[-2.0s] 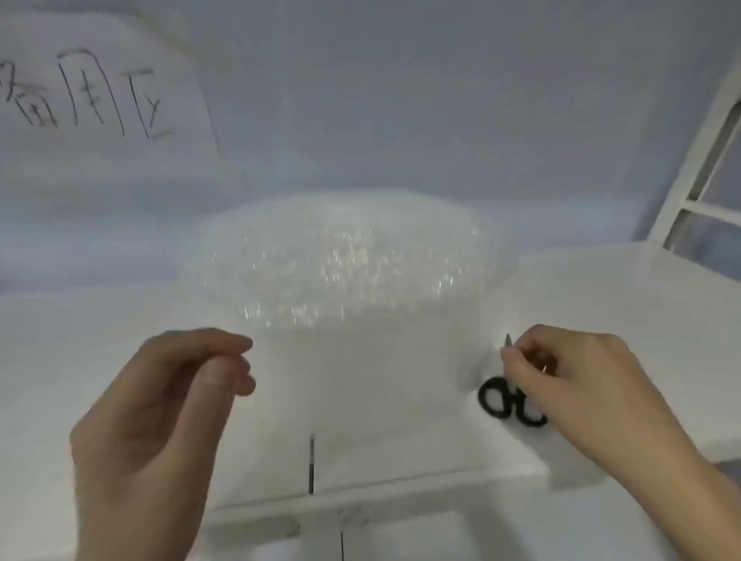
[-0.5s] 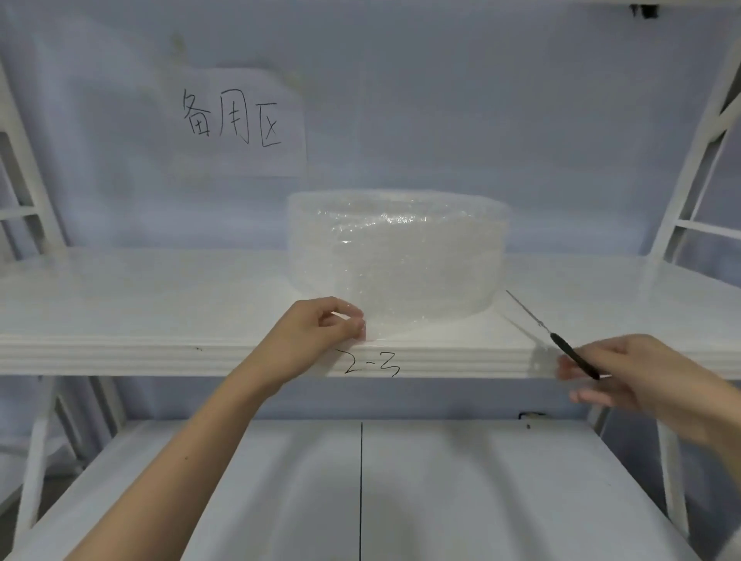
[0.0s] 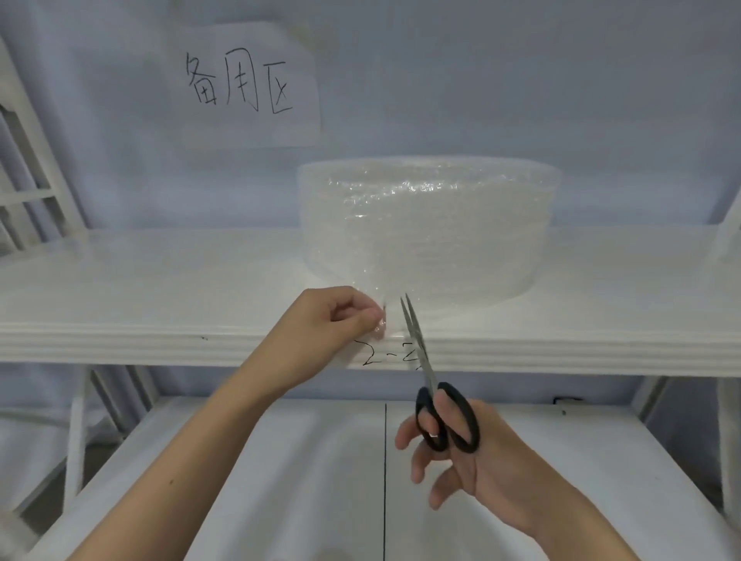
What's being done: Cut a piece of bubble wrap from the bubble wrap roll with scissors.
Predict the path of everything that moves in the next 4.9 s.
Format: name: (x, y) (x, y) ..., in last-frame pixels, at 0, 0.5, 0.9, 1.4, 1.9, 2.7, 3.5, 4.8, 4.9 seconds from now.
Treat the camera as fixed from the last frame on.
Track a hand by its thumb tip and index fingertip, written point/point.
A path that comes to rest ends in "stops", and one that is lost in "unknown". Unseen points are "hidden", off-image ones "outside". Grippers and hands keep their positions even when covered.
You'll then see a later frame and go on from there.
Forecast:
black-handled scissors: (432, 385) (423, 398) (415, 384) (417, 382) (407, 369) (398, 351) (391, 347) (390, 336) (390, 336)
left hand: (376, 312)/(383, 322) (381, 304)/(381, 315) (384, 330)/(382, 335) (383, 324)/(384, 331) (384, 326)/(379, 335) (381, 339)/(376, 346) (366, 289)/(365, 319) (363, 295)/(369, 327) (366, 293)/(369, 325)
right hand: (425, 397)/(435, 449) (426, 415)/(424, 459) (412, 389)/(413, 439) (418, 391)/(421, 437) (407, 379)/(411, 423) (391, 363)/(407, 403) (383, 360)/(400, 404) (381, 346)/(394, 390) (379, 347)/(396, 392)

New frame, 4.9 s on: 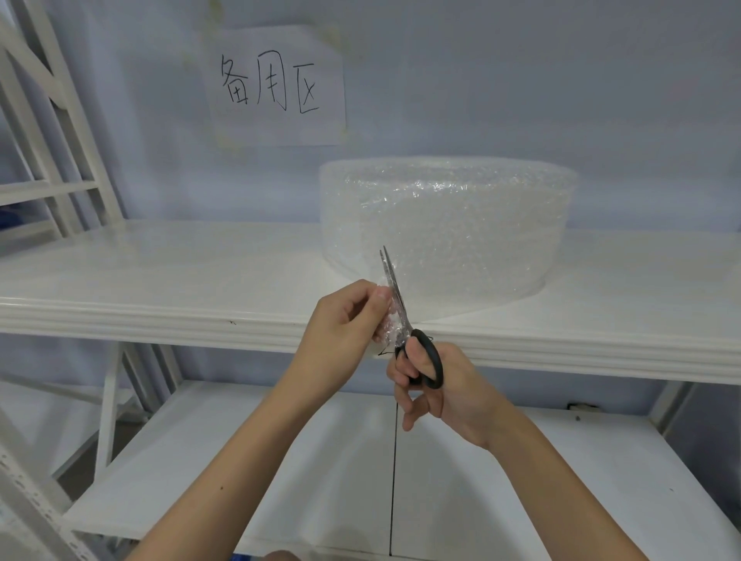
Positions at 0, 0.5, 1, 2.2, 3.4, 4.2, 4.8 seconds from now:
black-handled scissors: (408, 327) (407, 319) (409, 327) (405, 311) (396, 273) (379, 248) (609, 226)
small strip of bubble wrap: (387, 325) (375, 316) (382, 311) (382, 310) (385, 321) (363, 315) (363, 294)
left hand: (385, 286)/(387, 316) (381, 265)/(388, 309) (379, 268)/(386, 288) (384, 275)/(391, 299) (385, 286)/(389, 309) (353, 291)/(360, 316) (365, 280)/(382, 277)
right hand: (396, 337)/(411, 380) (393, 330)/(415, 376) (400, 336)/(415, 376) (395, 320)/(409, 365) (386, 278)/(378, 335) (362, 261)/(370, 308) (572, 237)/(562, 274)

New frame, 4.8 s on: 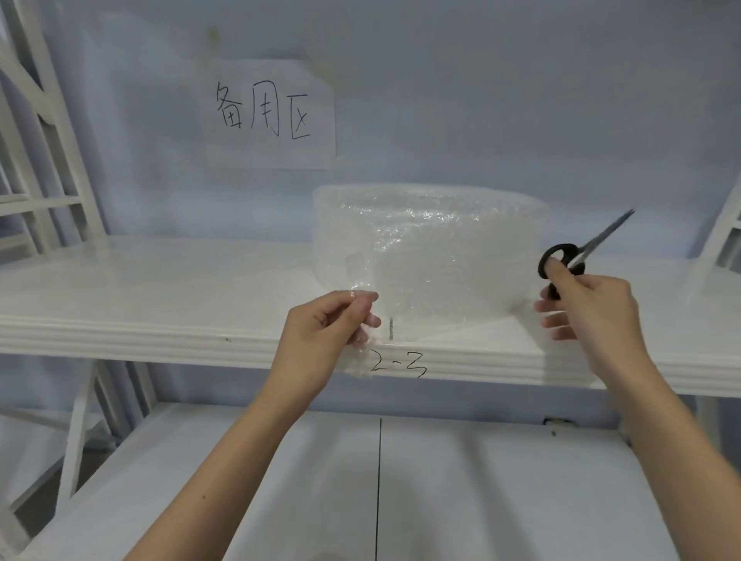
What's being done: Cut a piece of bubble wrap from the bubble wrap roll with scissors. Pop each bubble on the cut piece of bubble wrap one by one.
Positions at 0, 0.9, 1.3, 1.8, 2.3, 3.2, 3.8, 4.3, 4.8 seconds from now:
black-handled scissors: (578, 253) (539, 312) stops
small strip of bubble wrap: (360, 312) (340, 301) (311, 304) (295, 301) (288, 293) (273, 288) (269, 284) (246, 279) (243, 273)
left hand: (362, 299)/(378, 296) (336, 282)/(354, 261) (302, 286)/(314, 247) (291, 269)/(304, 264) (281, 267)/(291, 267) (266, 267)/(275, 273) (262, 264)/(268, 269) (241, 259)/(247, 261) (240, 259)/(246, 260)
right hand: (547, 262)/(538, 294) (350, 276)/(360, 319) (305, 295)/(298, 314) (289, 286)/(287, 302) (283, 290)/(280, 301) (269, 286)/(264, 293) (265, 280)/(259, 288) (246, 285)/(243, 286) (254, 283)/(243, 286)

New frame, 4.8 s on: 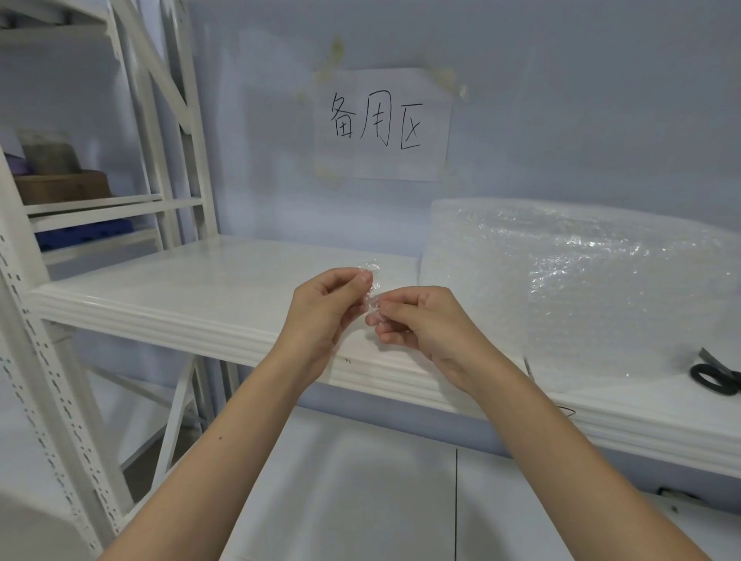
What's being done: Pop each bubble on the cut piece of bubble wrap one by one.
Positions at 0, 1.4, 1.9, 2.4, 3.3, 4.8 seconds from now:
small strip of bubble wrap: (370, 293) (374, 295) (383, 289) (383, 308) (333, 302) (324, 306)
left hand: (367, 277)/(373, 279) (371, 274)/(379, 275) (372, 275)/(382, 289) (376, 296)/(380, 304) (319, 295)/(321, 300) (307, 300)/(318, 289)
right hand: (380, 305)/(370, 307) (377, 295)/(374, 314) (389, 294)/(383, 303) (381, 268)/(377, 285) (336, 284)/(342, 289) (337, 299)/(333, 305)

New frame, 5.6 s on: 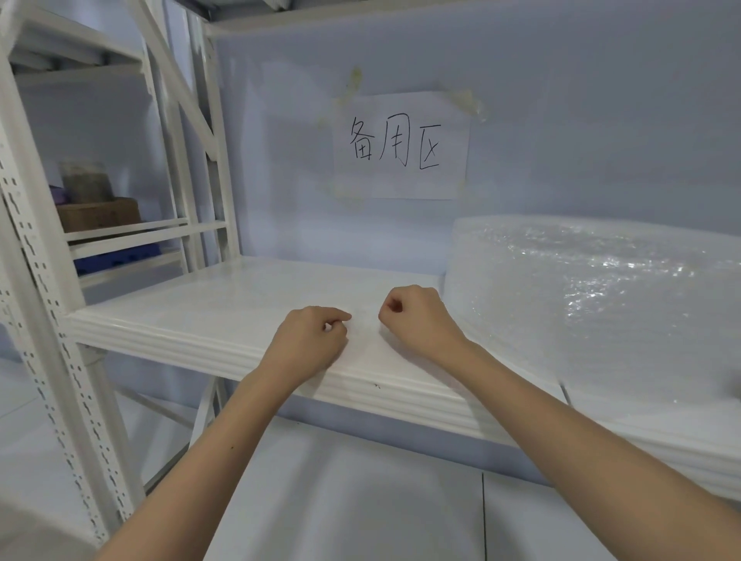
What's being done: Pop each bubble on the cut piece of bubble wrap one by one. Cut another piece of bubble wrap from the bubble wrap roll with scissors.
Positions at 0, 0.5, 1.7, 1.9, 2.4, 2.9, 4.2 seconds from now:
black-handled scissors: outside outside outside outside outside outside (647, 476)
left hand: (333, 321)/(350, 314) (337, 320)/(350, 320) (601, 396)/(612, 404) (610, 388)/(616, 400) (632, 398)/(631, 392) (603, 422)/(604, 433) (606, 420)/(611, 435)
right hand: (391, 311)/(387, 323) (438, 312)/(429, 329) outside outside outside outside (660, 519)/(668, 555)

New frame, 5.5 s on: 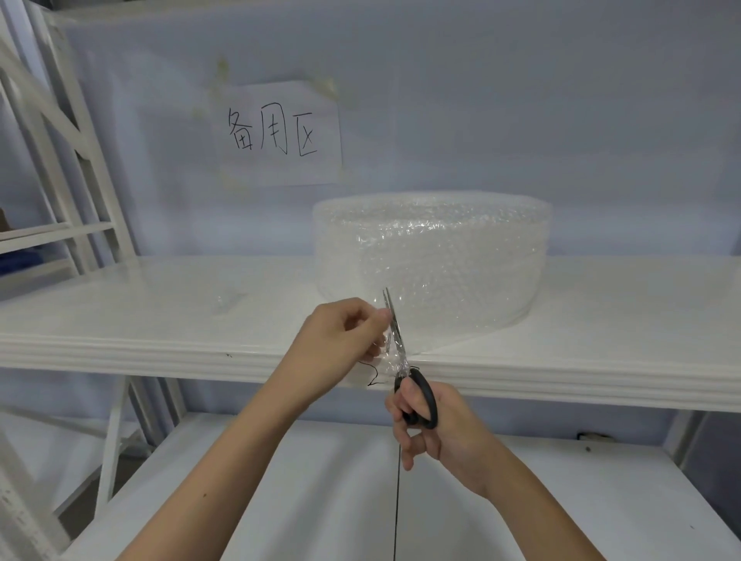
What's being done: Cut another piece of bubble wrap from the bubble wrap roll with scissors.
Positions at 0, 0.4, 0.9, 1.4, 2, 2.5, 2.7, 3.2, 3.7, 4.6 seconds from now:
black-handled scissors: (406, 367) (408, 361) (408, 358) (409, 362) (411, 358) (408, 347) (409, 338) (405, 329) (405, 332) (402, 313)
left hand: (386, 307)/(386, 333) (388, 314)/(392, 340) (390, 315)/(395, 342) (382, 291)/(389, 321) (386, 299)/(390, 329) (389, 300)/(385, 332) (393, 305)/(390, 336) (395, 291)/(391, 333) (383, 281)/(384, 308) (380, 296)/(379, 323)
right hand: (396, 391)/(403, 418) (391, 377)/(404, 411) (386, 370)/(399, 403) (391, 376)/(403, 412) (394, 371)/(403, 406) (387, 358)/(401, 392) (393, 351)/(402, 385) (388, 345)/(400, 380) (386, 340)/(393, 378) (389, 321)/(408, 365)

